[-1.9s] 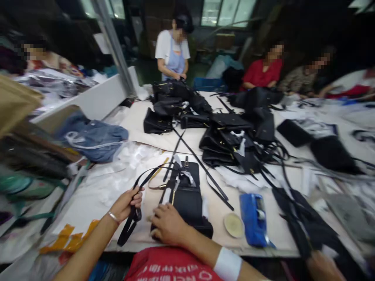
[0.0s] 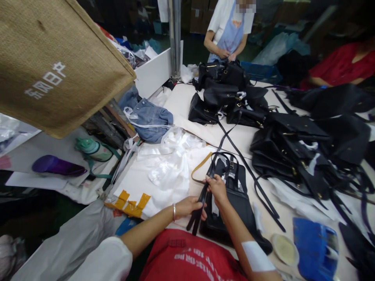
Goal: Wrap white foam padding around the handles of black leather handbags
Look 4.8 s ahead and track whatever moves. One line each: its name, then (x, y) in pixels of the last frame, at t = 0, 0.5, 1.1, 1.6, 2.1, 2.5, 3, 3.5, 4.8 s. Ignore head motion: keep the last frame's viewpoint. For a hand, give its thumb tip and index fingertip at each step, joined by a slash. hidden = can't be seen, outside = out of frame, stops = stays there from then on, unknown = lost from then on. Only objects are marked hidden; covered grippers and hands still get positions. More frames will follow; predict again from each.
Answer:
black leather handbag with long straps: (230, 205) (231, 209) (228, 203) (228, 203) (228, 203) (228, 203) (228, 203) (224, 197) (219, 196)
translucent white strap sleeve: hidden hidden (161, 204) (164, 203) (168, 199) (173, 195) (178, 193) (173, 191) (172, 184)
left hand: (204, 202)/(205, 207) (182, 207)/(180, 209) (151, 196)/(147, 199) (160, 193)/(158, 196) (165, 200)/(165, 202) (172, 197)/(175, 193) (169, 192)/(167, 195) (168, 189)/(168, 192) (169, 184)/(169, 187)
right hand: (207, 177)/(209, 176) (186, 199)/(186, 200) (174, 196)/(176, 204) (167, 201)/(169, 204) (172, 201)/(172, 203) (174, 194)/(175, 196) (190, 197)/(189, 196) (194, 199)/(191, 199) (200, 184)/(199, 187)

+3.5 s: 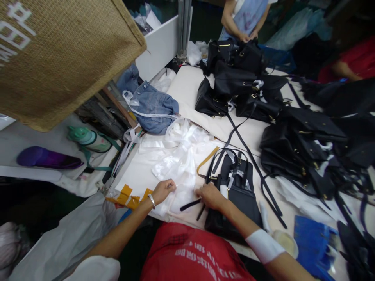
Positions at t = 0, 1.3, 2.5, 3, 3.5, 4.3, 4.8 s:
black leather handbag with long straps: (236, 199) (235, 202) (234, 200) (236, 200) (240, 214) stops
translucent white strap sleeve: (180, 190) (180, 183) (185, 170) (182, 177) (170, 190) (162, 198) (170, 196)
left hand: (175, 188)/(175, 191) (177, 183)/(176, 187) (173, 183)/(175, 178) (158, 191)/(156, 192) (158, 195)/(156, 191) (159, 190)/(156, 196) (165, 192)/(167, 188)
right hand: (202, 198)/(199, 197) (212, 185)/(210, 188) (207, 171)/(207, 172) (196, 177)/(197, 175) (184, 194)/(183, 189) (167, 199)/(170, 203) (174, 199)/(174, 203)

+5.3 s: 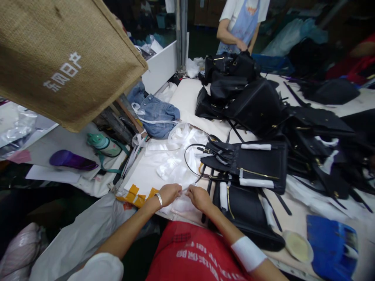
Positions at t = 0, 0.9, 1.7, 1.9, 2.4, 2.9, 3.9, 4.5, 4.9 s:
black leather handbag with long straps: (246, 212) (246, 212) (246, 212) (234, 208) (234, 208) (235, 208) (237, 205) stops
translucent white strap sleeve: (185, 191) (190, 190) (188, 190) (187, 188) (182, 185) (183, 187) (194, 188) (195, 184) (191, 183)
left hand: (180, 196)/(182, 195) (191, 193)/(188, 193) (184, 188)/(182, 191) (182, 187)/(180, 190) (182, 187)/(182, 189) (184, 186)/(184, 188) (195, 187)/(195, 191) (195, 184)/(195, 187) (191, 180)/(192, 184)
right hand: (187, 194)/(188, 195) (192, 190)/(195, 194) (201, 197)/(202, 200) (204, 194)/(202, 195) (201, 179)/(201, 180) (201, 181)/(199, 182) (203, 187)/(203, 188) (199, 185)/(199, 186) (221, 175)/(218, 172)

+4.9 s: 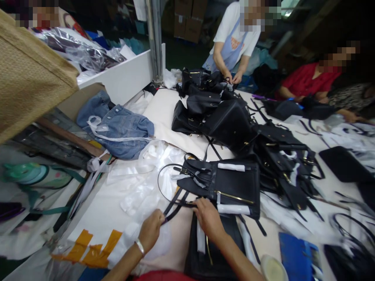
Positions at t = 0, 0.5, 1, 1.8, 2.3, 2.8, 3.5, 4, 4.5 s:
black leather handbag with long straps: (218, 248) (219, 239) (221, 225) (221, 244) (237, 260) outside outside outside (227, 271)
black handbag with gold zipper: (226, 186) (227, 183) (237, 146) (209, 148) stops
translucent white strap sleeve: (162, 221) (163, 221) (163, 219) (160, 241) outside outside outside outside outside
left hand: (163, 217)/(164, 222) (164, 218)/(162, 225) (163, 217)/(160, 225) (160, 238)/(161, 244) unknown
right hand: (197, 208)/(193, 203) (213, 190)/(210, 186) (257, 125)/(258, 124) (181, 228)/(181, 221) outside outside outside (197, 278)/(194, 273) (187, 276)/(185, 263)

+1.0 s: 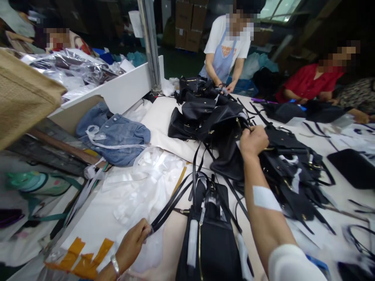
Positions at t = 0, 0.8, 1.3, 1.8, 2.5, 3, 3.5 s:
black leather handbag with long straps: (210, 238) (203, 262) outside outside outside outside outside
black handbag with gold zipper: (230, 152) (202, 154) stops
translucent white strap sleeve: (149, 230) (139, 256) outside outside outside outside outside
left hand: (149, 228)/(146, 237) (138, 252)/(140, 258) unknown
right hand: (245, 131)/(247, 130) (164, 241)/(166, 234) outside outside outside outside outside

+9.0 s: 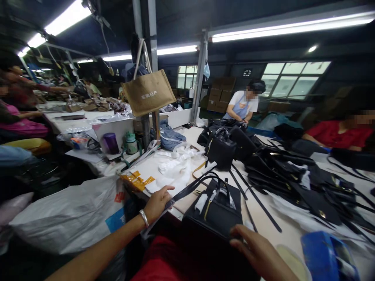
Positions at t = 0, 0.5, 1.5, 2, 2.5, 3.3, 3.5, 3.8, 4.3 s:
black leather handbag with long straps: (216, 215) (210, 203) (213, 205) (212, 201) (212, 205) (213, 203) (213, 204) (213, 209) (215, 211)
translucent white strap sleeve: (161, 212) (152, 206) (168, 210) (176, 201) (169, 204) (173, 195) (180, 193) (186, 188) (198, 184)
left hand: (173, 195)/(176, 189) (169, 195)/(172, 187) (170, 209)/(175, 217) (176, 198)/(178, 200) (170, 195)/(170, 202) (172, 188)/(172, 193) (178, 186)/(177, 191) (184, 184)/(184, 188) (198, 179)/(196, 182)
right hand: (234, 238)/(230, 231) (172, 200)/(171, 195) (185, 199)/(183, 195) (182, 200)/(182, 199) (192, 192)/(192, 192) (192, 190)/(191, 189) (194, 191)/(192, 192) (202, 188)/(200, 188) (214, 183)/(210, 181)

